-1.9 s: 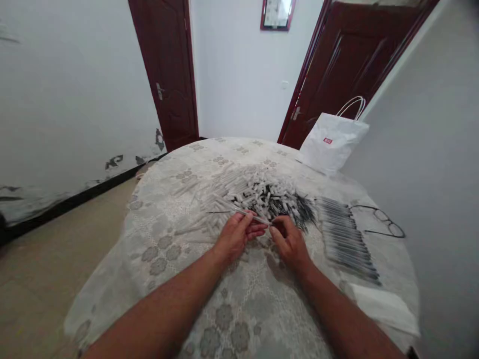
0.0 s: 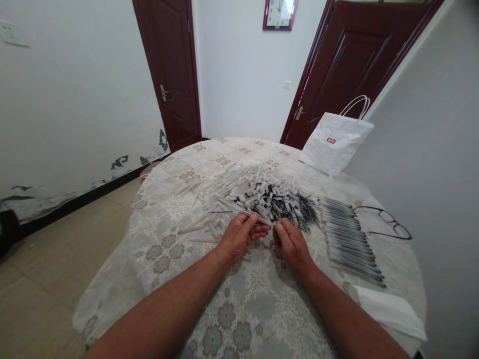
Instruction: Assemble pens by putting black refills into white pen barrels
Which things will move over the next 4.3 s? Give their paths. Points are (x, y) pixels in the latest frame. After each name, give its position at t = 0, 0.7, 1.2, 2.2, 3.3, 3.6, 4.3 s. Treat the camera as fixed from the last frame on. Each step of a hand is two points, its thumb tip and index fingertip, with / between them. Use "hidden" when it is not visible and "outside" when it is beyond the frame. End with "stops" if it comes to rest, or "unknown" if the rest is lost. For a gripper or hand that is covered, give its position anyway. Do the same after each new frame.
white pen barrel: (260, 219) (262, 218) (265, 216) (290, 203) (295, 202) (279, 207) (265, 213)
left hand: (258, 215)/(258, 218) (263, 218)/(262, 216) (257, 215)/(256, 213) (263, 221)/(266, 217) (279, 236)/(277, 234) (253, 208)/(251, 203) (247, 206)/(248, 203)
right hand: (278, 226)/(277, 238) (282, 218)/(279, 233) (283, 222)/(280, 225) (306, 212)/(302, 210) (310, 212)/(305, 209) (296, 220)/(289, 213) (285, 227)/(279, 220)

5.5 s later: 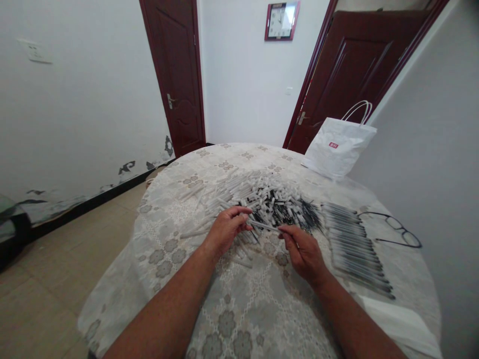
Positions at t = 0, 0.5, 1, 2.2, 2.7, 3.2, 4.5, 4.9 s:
white pen barrel: (263, 226) (260, 221) (258, 220) (268, 228) (341, 214) (342, 207) hidden hidden
left hand: (251, 216)/(252, 212) (245, 208)/(245, 207) (246, 208)/(247, 211) (264, 226)/(263, 225) (263, 236)/(264, 237) (253, 260)/(263, 253) (252, 245)/(260, 242) (243, 218)/(248, 215)
right hand: (286, 238)/(278, 230) (276, 238)/(271, 229) (277, 239)/(270, 231) (278, 236)/(274, 232) (347, 222)/(342, 220) (347, 215)/(345, 214) (264, 248)/(262, 244) (250, 253)/(253, 248)

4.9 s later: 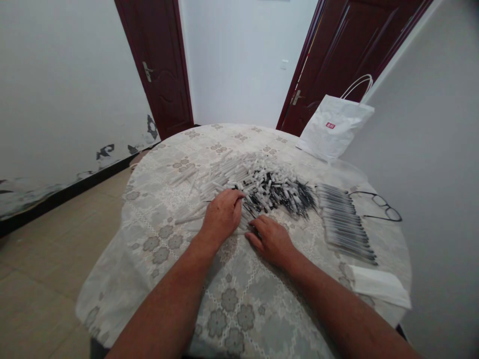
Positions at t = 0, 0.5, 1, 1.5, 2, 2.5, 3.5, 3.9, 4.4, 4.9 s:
white pen barrel: hidden hidden hidden (255, 201) (252, 203) (239, 195) (248, 200) (255, 211) (261, 215) (254, 205)
black pen refill: hidden hidden hidden hidden hidden hidden (291, 198) (266, 217) (269, 207) (273, 209)
left hand: (241, 201)/(246, 198) (240, 201)/(245, 198) (241, 201)/(245, 199) (250, 200)/(252, 198) (257, 204)/(256, 205) (244, 190)/(243, 196) (251, 194)/(249, 201) (258, 203)/(259, 208) (267, 216)/(270, 223) (259, 204)/(259, 207)
right hand: (248, 235)/(251, 230) (255, 229)/(259, 227) (259, 225)/(259, 226) (266, 218)/(264, 224) (262, 225)/(262, 228) (299, 204)/(296, 200) (296, 207)/(293, 200) (269, 229)/(267, 228) (272, 213)/(268, 209) (283, 208)/(280, 207)

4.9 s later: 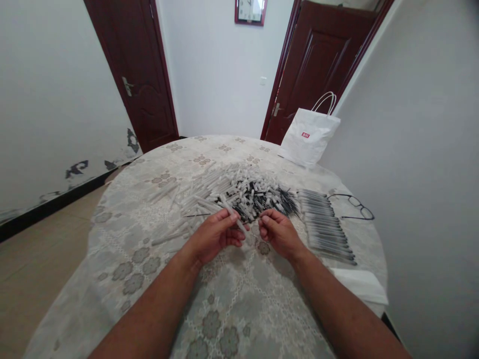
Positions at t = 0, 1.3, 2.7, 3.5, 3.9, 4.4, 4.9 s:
white pen barrel: (235, 218) (224, 210) (231, 212) (233, 215) (235, 216) stops
left hand: (239, 217)/(240, 220) (226, 205)/(224, 208) (226, 207)/(225, 211) (233, 211)/(232, 214) (236, 212)/(234, 214) stops
right hand: (263, 218)/(262, 217) (262, 222)/(258, 218) (254, 228)/(251, 226) (250, 223)/(252, 221) (252, 225)/(253, 221) (253, 225)/(253, 223) (256, 224)/(254, 229)

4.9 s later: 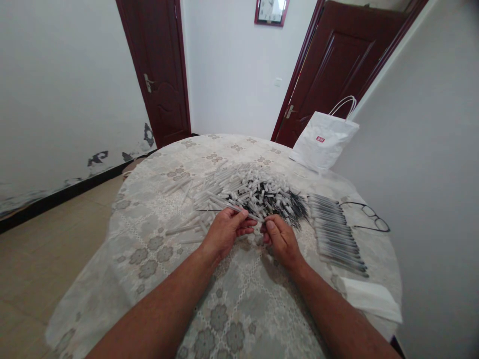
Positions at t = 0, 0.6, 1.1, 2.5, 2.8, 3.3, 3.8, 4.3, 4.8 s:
white pen barrel: (249, 216) (249, 215) (250, 216) (264, 205) (270, 209) (270, 210) (269, 210) (268, 214) (264, 211)
left hand: (249, 212)/(247, 213) (250, 212)/(247, 213) (251, 212)/(247, 214) (237, 204)/(236, 207) (241, 226)/(242, 226) (234, 238)/(235, 236) (242, 230)/(246, 225) (243, 215)/(242, 205) (237, 203)/(234, 204)
right hand: (267, 223)/(263, 229) (265, 226)/(264, 227) (265, 226)/(264, 228) (280, 216)/(277, 214) (288, 214)/(286, 210) (288, 215)/(286, 210) (289, 216)/(286, 211) (290, 217)/(287, 214) (287, 219)/(284, 216)

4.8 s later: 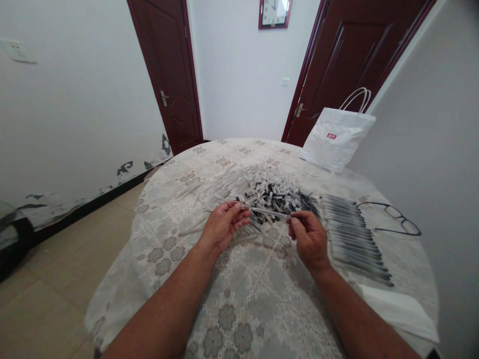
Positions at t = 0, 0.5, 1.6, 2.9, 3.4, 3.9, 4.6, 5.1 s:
white pen barrel: (270, 212) (262, 215) (256, 219) (344, 199) hidden hidden hidden hidden
black pen refill: hidden hidden hidden hidden hidden (295, 212) (304, 202) (263, 230)
left hand: (242, 205)/(240, 205) (243, 206)/(241, 205) (248, 206)/(248, 205) (256, 222)/(256, 222) (250, 216)/(251, 216) (250, 215)/(252, 215) (255, 229)/(257, 224) (256, 221)/(258, 220)
right hand: (294, 220)/(292, 217) (282, 226)/(281, 221) (268, 230)/(265, 229) (353, 207)/(348, 207) (305, 223)/(305, 221) (295, 219)/(300, 223) (304, 212)/(304, 216) (267, 233)/(267, 236)

